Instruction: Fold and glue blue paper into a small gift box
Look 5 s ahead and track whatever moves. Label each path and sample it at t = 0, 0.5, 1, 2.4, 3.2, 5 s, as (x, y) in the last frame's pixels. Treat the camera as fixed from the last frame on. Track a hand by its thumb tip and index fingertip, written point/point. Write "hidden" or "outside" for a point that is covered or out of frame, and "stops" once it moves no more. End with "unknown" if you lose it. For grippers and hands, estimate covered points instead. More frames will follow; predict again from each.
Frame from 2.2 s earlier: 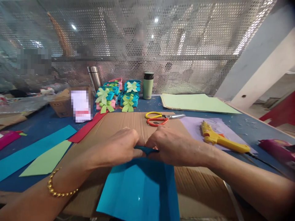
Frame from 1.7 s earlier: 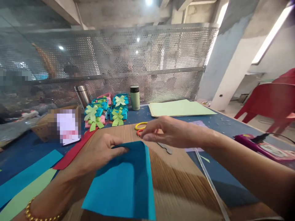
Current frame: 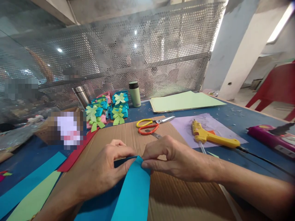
blue folded paper sheet: (124, 194) (127, 197) (125, 198) (125, 181) (146, 170) hidden
left hand: (137, 160)/(133, 172) (138, 162)/(127, 179) (138, 162)/(125, 178) (136, 149)/(133, 165) (143, 168)/(135, 180) (151, 187)/(138, 189)
right hand: (143, 169)/(159, 174) (142, 167)/(147, 172) (141, 167)/(143, 171) (142, 159)/(147, 164) (138, 164)/(149, 169) unknown

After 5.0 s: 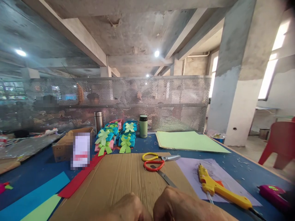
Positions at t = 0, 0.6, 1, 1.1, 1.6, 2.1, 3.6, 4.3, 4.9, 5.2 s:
left hand: outside outside outside (137, 218)/(147, 216) (132, 212)/(145, 208) (140, 209)/(146, 207) outside (136, 217)/outside (139, 214)/outside (142, 212)/outside

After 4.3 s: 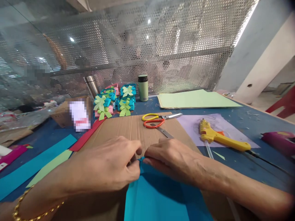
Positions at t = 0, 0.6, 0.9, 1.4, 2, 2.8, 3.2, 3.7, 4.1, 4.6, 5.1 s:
blue folded paper sheet: (161, 198) (162, 204) (165, 204) (168, 195) (177, 197) (185, 199) (189, 206) (188, 200) (185, 193) (186, 194) (177, 192)
left hand: (134, 163)/(135, 165) (137, 160)/(136, 166) (140, 159)/(136, 168) (148, 169)/(150, 171) (146, 176)/(143, 178) (149, 180)/(146, 181) (152, 179)/(148, 181) (150, 177)/(149, 178) (150, 174)/(147, 177) (148, 179)/(147, 181) (146, 179)/(148, 180)
right hand: (148, 162)/(153, 167) (151, 165)/(153, 167) (152, 164)/(155, 166) (155, 158)/(161, 165) (153, 157)/(156, 166) (162, 165)/(166, 168) (162, 167)/(165, 169) (161, 165)/(164, 168) (153, 157)/(157, 164) (151, 159)/(155, 166) (167, 164)/(172, 168)

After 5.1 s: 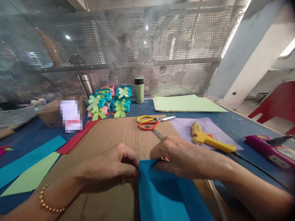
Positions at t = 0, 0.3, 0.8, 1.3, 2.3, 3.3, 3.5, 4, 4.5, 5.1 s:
blue folded paper sheet: (170, 193) (160, 204) (164, 210) (154, 207) (157, 210) (154, 218) (155, 220) (156, 217) (155, 211) (153, 215)
left hand: (139, 181)/(141, 183) (149, 174)/(144, 173) (145, 167)/(137, 170) (140, 168)/(133, 173) (142, 169)/(131, 176) (138, 171)/(131, 179) (138, 182)/(127, 180) (139, 178)/(130, 182) (146, 175)/(136, 180) (139, 181)/(127, 188)
right hand: (160, 165)/(165, 170) (159, 169)/(163, 173) (159, 165)/(159, 170) (165, 162)/(169, 170) (161, 165)/(166, 173) (158, 173)/(163, 178) (159, 172)/(165, 179) (161, 176)/(163, 180) (160, 178)/(159, 180) (164, 183)/(170, 183)

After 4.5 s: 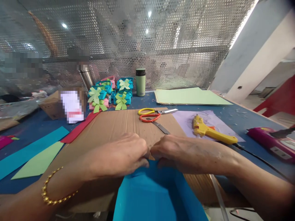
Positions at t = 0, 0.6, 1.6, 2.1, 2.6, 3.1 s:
blue folded paper sheet: (156, 193) (154, 197) (162, 193) (157, 194) (151, 196) (154, 201)
left hand: (147, 163)/(138, 167) (140, 167)/(129, 173) (139, 164)/(129, 160) (143, 159)/(133, 158) (141, 166)/(132, 162) (147, 174)/(136, 172)
right hand: (160, 165)/(160, 167) (165, 170)/(170, 170) (157, 158)/(161, 164) (153, 155)/(160, 159) (162, 175)/(164, 169) (167, 171)/(172, 175)

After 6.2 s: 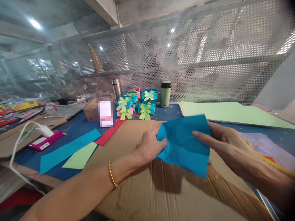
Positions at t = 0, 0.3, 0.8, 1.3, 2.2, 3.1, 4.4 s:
blue folded paper sheet: (184, 144) (183, 150) (186, 159) (186, 158) (187, 158) (189, 173) (195, 197)
left hand: (166, 141)/(162, 142) (170, 142)/(168, 142) (166, 146)/(169, 142) (178, 144)/(178, 136) (178, 137)/(179, 133) (171, 125)/(183, 136) (180, 154)/(171, 163)

